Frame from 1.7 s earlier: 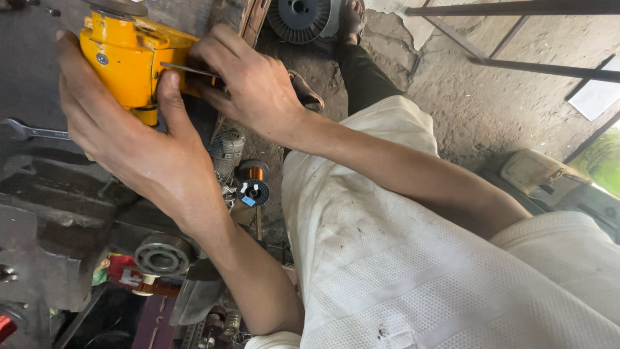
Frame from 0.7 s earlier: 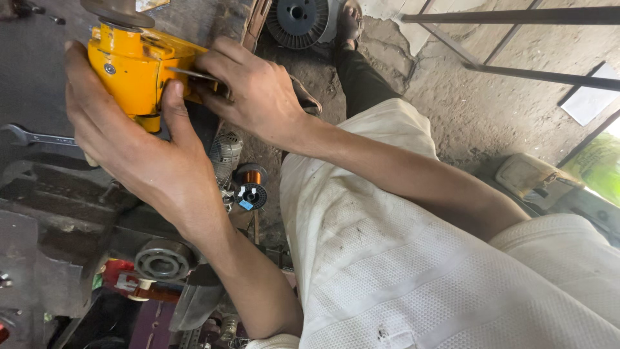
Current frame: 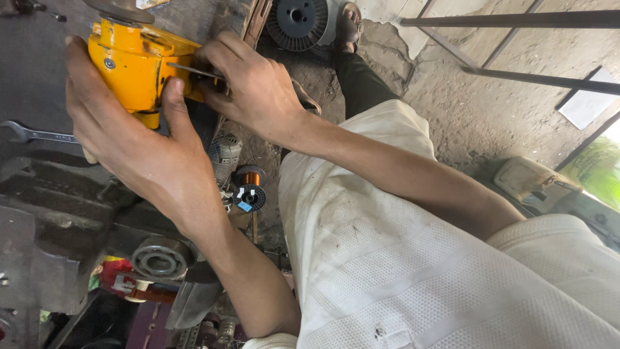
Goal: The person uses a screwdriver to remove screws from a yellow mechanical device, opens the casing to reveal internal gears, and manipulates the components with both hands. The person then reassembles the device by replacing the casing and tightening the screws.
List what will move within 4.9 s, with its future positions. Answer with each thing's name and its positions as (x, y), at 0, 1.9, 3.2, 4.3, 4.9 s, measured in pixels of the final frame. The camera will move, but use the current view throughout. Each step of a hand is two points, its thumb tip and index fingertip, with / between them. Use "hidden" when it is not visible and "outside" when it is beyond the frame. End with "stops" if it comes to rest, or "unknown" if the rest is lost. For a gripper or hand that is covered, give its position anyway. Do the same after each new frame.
yellow hand-crank gearbox: (134, 64) (118, 45) (118, 45) (113, 44) hidden
green-handled screwdriver: (203, 73) outside stops
rectangular metal cover plate: hidden (35, 54) (13, 30) stops
left hand: (187, 99)/(85, 61) (71, 87)/(45, 80) (147, 121)/(149, 98) (57, 85)/(72, 78) outside
right hand: (207, 94)/(205, 57) outside outside outside unknown

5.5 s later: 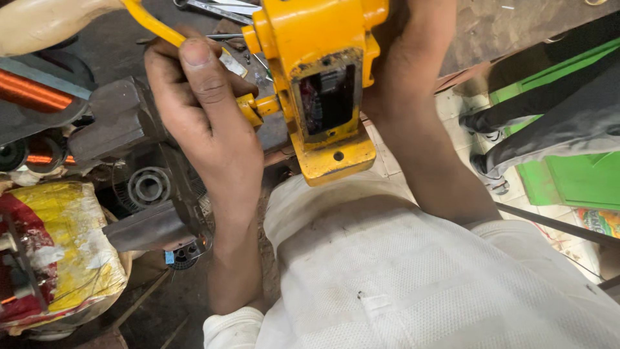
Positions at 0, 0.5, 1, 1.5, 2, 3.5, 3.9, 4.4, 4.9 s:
yellow hand-crank gearbox: (322, 82) (307, 76) (299, 76) (289, 74) (285, 66) (249, 112) (264, 125) (289, 155) (301, 165)
left hand: (198, 57)/(216, 57) (227, 108)/(198, 76) (197, 81)/(194, 74) (176, 57)/(190, 55) (183, 55)/(192, 54) (198, 106)/(206, 106) (219, 113)/(231, 121) (243, 140)/(256, 149) (258, 148)/(269, 162)
right hand: outside outside outside outside outside (287, 42)/(268, 66) (287, 82)/(281, 92) (313, 110)/(308, 127) (319, 126)/(312, 143)

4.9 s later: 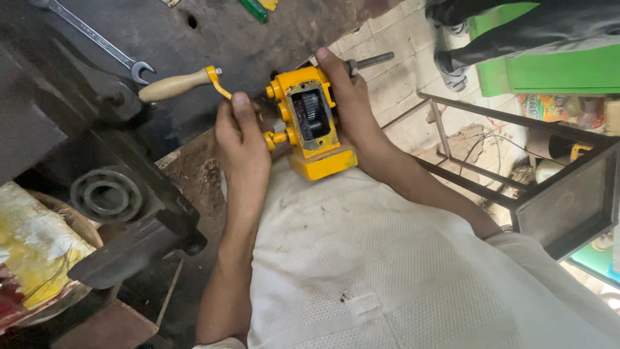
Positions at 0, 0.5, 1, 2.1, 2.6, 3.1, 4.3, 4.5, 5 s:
yellow hand-crank gearbox: (309, 116) (307, 119) (305, 131) (303, 131) (314, 131) (312, 131) (308, 137) (313, 139) (306, 142)
left hand: (240, 98)/(255, 112) (247, 103)/(259, 111) (245, 116)/(257, 120) (246, 116)/(257, 122) (264, 120)/(265, 121) (259, 118)/(263, 124) (260, 123)/(263, 129) (267, 126)/(269, 129) (262, 125)/(267, 131)
right hand: (324, 54)/(311, 78) (319, 63)/(304, 88) (317, 75)/(311, 90) (323, 78)/(305, 95) (328, 80)/(306, 96) (331, 86)/(317, 94) (351, 72)/(330, 89) (355, 71)/(335, 90) (359, 70)/(333, 92)

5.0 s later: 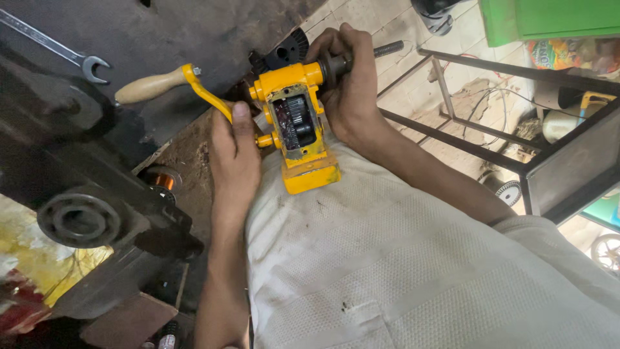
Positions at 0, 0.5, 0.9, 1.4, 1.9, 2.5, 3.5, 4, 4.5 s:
yellow hand-crank gearbox: (294, 121) (295, 127) (295, 134) (294, 136) (295, 133) (308, 140) (396, 195) (359, 266) (328, 329)
left hand: (240, 107)/(249, 112) (241, 117)/(244, 117) (243, 129)/(245, 127) (264, 150)/(253, 152) (258, 155)/(252, 150) (258, 136)/(265, 136) (331, 220)/(353, 215) (312, 273)/(323, 270) (313, 346)/(312, 322)
right hand: (347, 28)/(319, 59) (346, 44)/(317, 68) (345, 50)/(316, 74) (334, 48)/(313, 73) (340, 45)/(314, 72) (361, 56)/(332, 83) (389, 122)/(383, 150) (328, 257)/(335, 265) (279, 321)/(293, 323)

